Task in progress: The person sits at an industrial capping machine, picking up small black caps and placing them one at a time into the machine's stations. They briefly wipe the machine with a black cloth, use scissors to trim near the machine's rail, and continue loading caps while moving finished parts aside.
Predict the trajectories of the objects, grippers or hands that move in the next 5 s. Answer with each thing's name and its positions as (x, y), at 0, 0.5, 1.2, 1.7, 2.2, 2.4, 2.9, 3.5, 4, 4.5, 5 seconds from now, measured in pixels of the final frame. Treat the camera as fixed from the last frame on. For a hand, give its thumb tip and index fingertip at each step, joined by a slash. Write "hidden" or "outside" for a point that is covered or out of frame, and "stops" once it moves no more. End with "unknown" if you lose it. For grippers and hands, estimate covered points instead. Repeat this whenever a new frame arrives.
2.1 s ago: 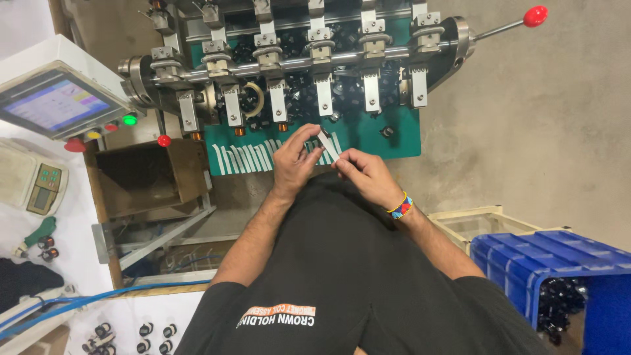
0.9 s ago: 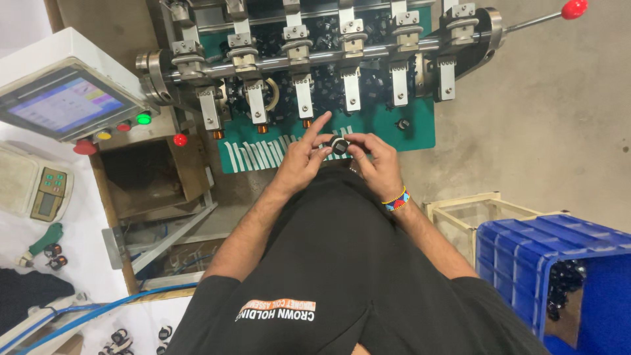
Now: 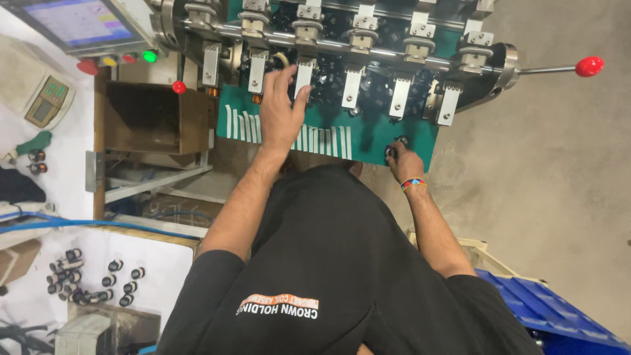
black bobbin with copper coil: (302, 107) (302, 107) (295, 141) (326, 138) (343, 128) (326, 139) (316, 140) (314, 125) (312, 120) (344, 148) (349, 153)
white tape strip: (348, 142) (348, 142) (348, 142) (348, 142) (348, 142) (348, 142) (339, 136) (312, 142) (316, 132) (348, 144) (343, 151)
left hand: (310, 94)/(304, 80) (294, 107)/(296, 107) (294, 151)/(304, 133) (321, 148)/(327, 131) (338, 134)/(336, 120) (328, 148)/(321, 132) (318, 154)/(310, 123) (309, 137)/(312, 115) (311, 133)/(313, 113) (334, 151)/(345, 139) (338, 158)/(344, 122)
right hand: (384, 156)/(389, 141) (346, 153)/(348, 138) (313, 135)/(311, 153) (340, 141)/(329, 160) (344, 163)/(340, 171) (356, 145)/(358, 137) (338, 149)/(338, 144) (318, 158)/(317, 161) (318, 149)/(318, 154) (353, 145)/(354, 141) (349, 164)/(351, 145)

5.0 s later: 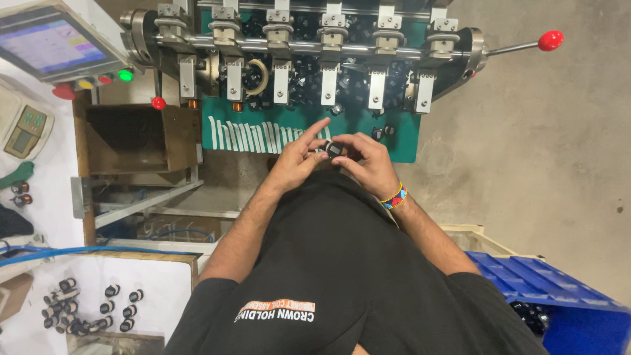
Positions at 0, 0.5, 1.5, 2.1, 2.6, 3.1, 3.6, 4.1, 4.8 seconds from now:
black bobbin with copper coil: (334, 150) (345, 147) (367, 128) stops
black bobbin with copper coil: (237, 106) (237, 106) (241, 113) (265, 145) (315, 132) (314, 153) (286, 120) (264, 138) (314, 137)
white tape strip: (327, 139) (327, 139) (327, 139) (327, 139) (327, 139) (327, 139) (327, 139) (329, 141) (324, 152)
left hand: (324, 156)/(326, 120) (279, 119)/(274, 105) (252, 138)/(257, 132) (271, 156)/(279, 138) (313, 141)/(313, 124) (307, 155)/(314, 143) (282, 130)/(286, 117) (272, 149)/(267, 132) (313, 146)/(313, 124)
right hand: (335, 160)/(335, 142) (337, 153)/(343, 142) (258, 114)/(254, 127) (294, 140)/(288, 163) (323, 130)/(315, 113) (328, 138)/(328, 147) (287, 159)/(286, 163) (324, 128)/(327, 121) (325, 150)/(328, 137)

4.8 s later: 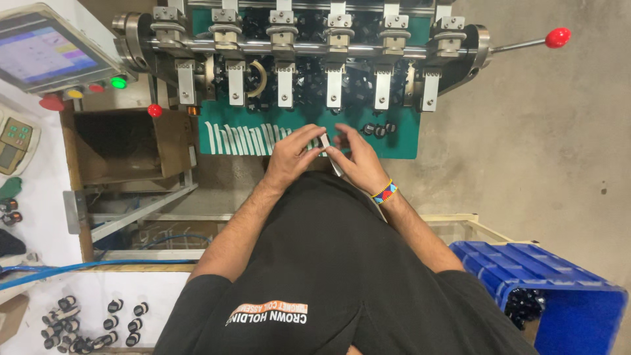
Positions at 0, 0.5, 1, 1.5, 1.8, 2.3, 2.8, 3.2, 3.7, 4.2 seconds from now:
black bobbin with copper coil: (322, 140) (312, 147) (290, 147) (308, 156) (363, 134) (359, 129) stops
black bobbin with copper coil: (193, 110) (193, 110) (193, 110) (193, 110) (193, 110) (193, 110) (195, 114) (234, 145) (284, 114) (275, 137)
white tape strip: (330, 154) (317, 144) (292, 150) hidden hidden hidden hidden hidden hidden hidden
left hand: (319, 149)/(319, 126) (301, 151)/(312, 141) (284, 163)/(285, 123) (306, 154)/(301, 145) (204, 92)/(188, 84) (202, 110)/(204, 109) (200, 138)/(195, 131) (246, 160)/(248, 134) (283, 124)/(282, 110) (277, 149)/(265, 133)
right hand: (331, 152)/(333, 138) (327, 146)/(325, 143) (297, 144)/(296, 137) (315, 162)/(314, 152) (357, 135)/(362, 128) (271, 148)/(268, 137) (209, 112)/(210, 130) (257, 133)/(269, 155) (293, 150)/(291, 164) (327, 142)/(331, 127)

